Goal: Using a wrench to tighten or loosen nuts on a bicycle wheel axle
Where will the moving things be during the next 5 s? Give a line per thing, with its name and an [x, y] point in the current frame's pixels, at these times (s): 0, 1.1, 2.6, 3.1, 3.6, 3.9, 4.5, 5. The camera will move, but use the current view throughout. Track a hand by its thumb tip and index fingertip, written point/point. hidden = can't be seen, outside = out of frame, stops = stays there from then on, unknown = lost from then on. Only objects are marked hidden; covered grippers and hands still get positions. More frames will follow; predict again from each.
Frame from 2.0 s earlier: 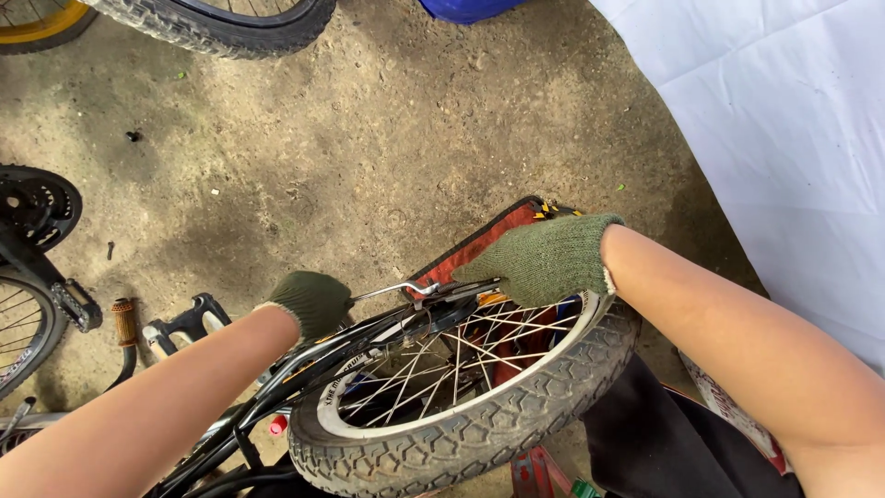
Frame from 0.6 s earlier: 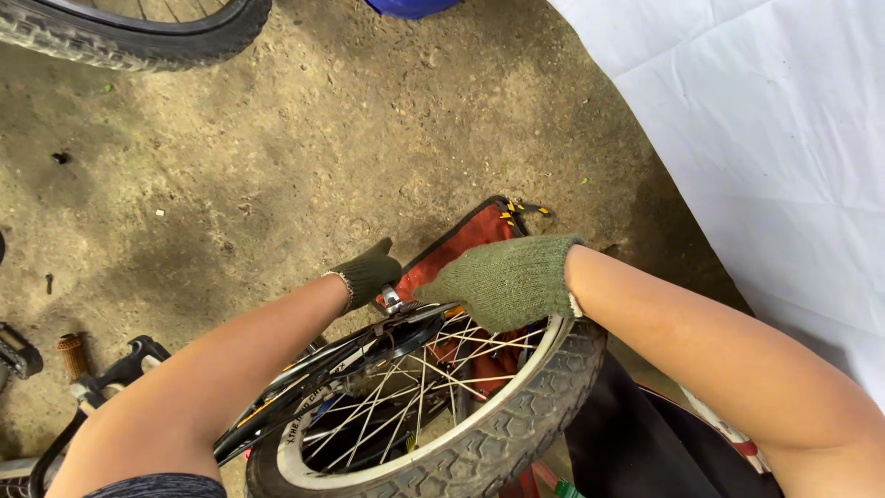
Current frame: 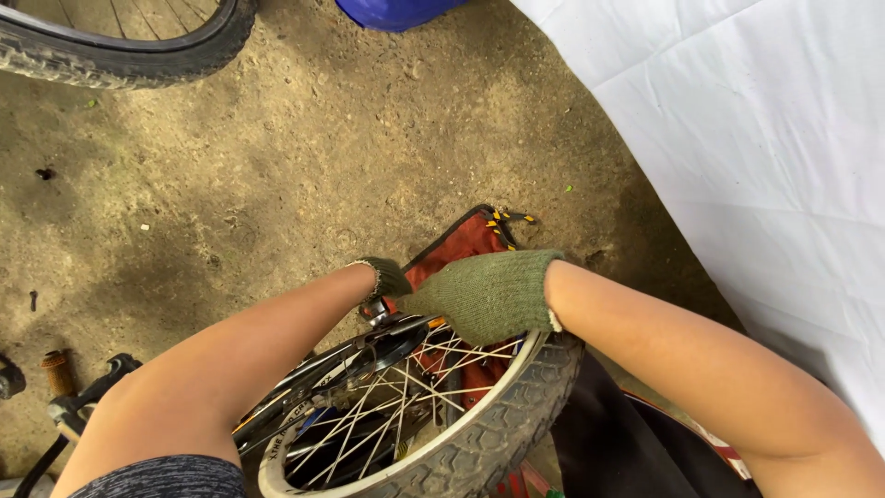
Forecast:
silver offset wrench: [376, 307] [481, 209] [327, 326] [332, 324] [321, 323] [319, 312] [339, 302] [349, 298]
thin metal stay rod: [411, 317] [398, 321] [416, 296] [420, 291] [427, 292] [425, 288] [428, 287] [424, 295]
left hand: [416, 283]/[401, 285] [516, 210]/[508, 215] [283, 335]/[299, 403] [314, 332]/[304, 350] [280, 330]/[251, 374] [292, 315]/[270, 360] [307, 289]/[298, 321] [326, 278]/[323, 305]
right hand: [470, 313]/[398, 309] [449, 325]/[451, 323] [467, 295]/[468, 288] [451, 287]/[452, 283] [451, 287]/[451, 277] [456, 287]/[445, 271] [452, 291]/[452, 280] [452, 300]/[451, 287]

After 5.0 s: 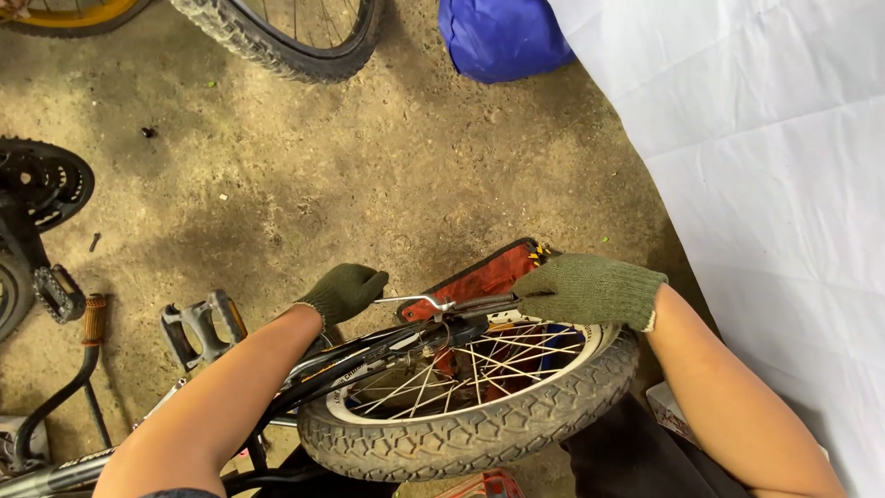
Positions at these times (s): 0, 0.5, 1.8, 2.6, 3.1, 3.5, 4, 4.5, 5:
silver offset wrench: [398, 299] [394, 298] [411, 288] [426, 290] [434, 296] [441, 295] [446, 301] stops
left hand: [385, 276]/[372, 300] [376, 294]/[355, 311] [393, 294]/[389, 299] [406, 289]/[409, 300] [424, 294]/[418, 301] [439, 288]/[432, 299] [432, 320]/[430, 310] [453, 306]/[461, 291] [459, 291]/[468, 268]
right hand: [520, 308]/[512, 301] [517, 299]/[513, 298] [514, 291]/[509, 292] [532, 304]/[522, 302] [516, 309]/[512, 302] [518, 311]/[511, 306] stops

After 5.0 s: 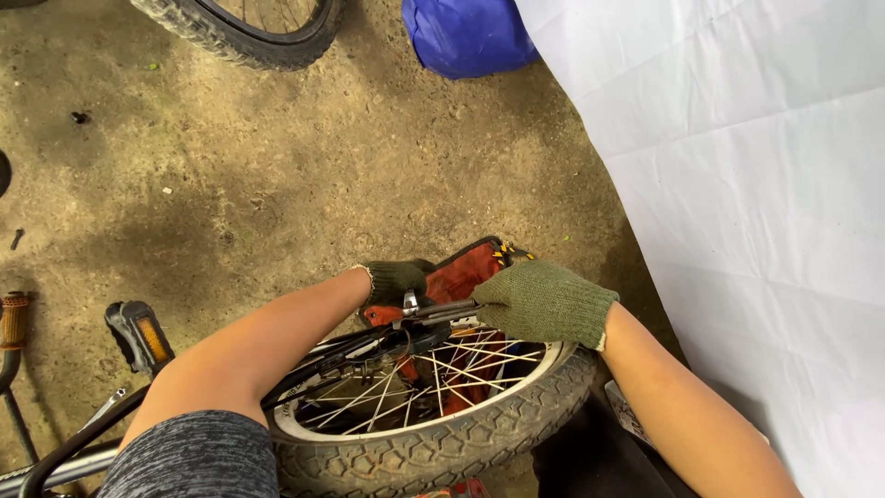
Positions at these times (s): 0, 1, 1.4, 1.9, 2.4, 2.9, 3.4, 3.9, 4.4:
silver offset wrench: [409, 300] [412, 298] [413, 285] [413, 286] [412, 288] [413, 275] [416, 273] [420, 271] [412, 287]
thin metal stay rod: [454, 308] [473, 305] [473, 305] [473, 305] [473, 305] [451, 294] [466, 299] [481, 304] [481, 304]
left hand: [422, 289]/[432, 266] [424, 272]/[415, 269] [415, 278]/[414, 284] [411, 272]/[410, 270] [410, 270]/[408, 276] [420, 247]/[413, 250] [423, 242]/[422, 249] [427, 243]/[423, 248] [411, 269]/[410, 275]
right hand: [482, 316]/[472, 312] [513, 284]/[521, 289] [440, 309]/[415, 259] [368, 258]/[348, 192] [507, 267]/[498, 205] [478, 258]/[450, 241] [283, 291]/[309, 265] [486, 237]/[472, 189] [556, 269]/[546, 229]

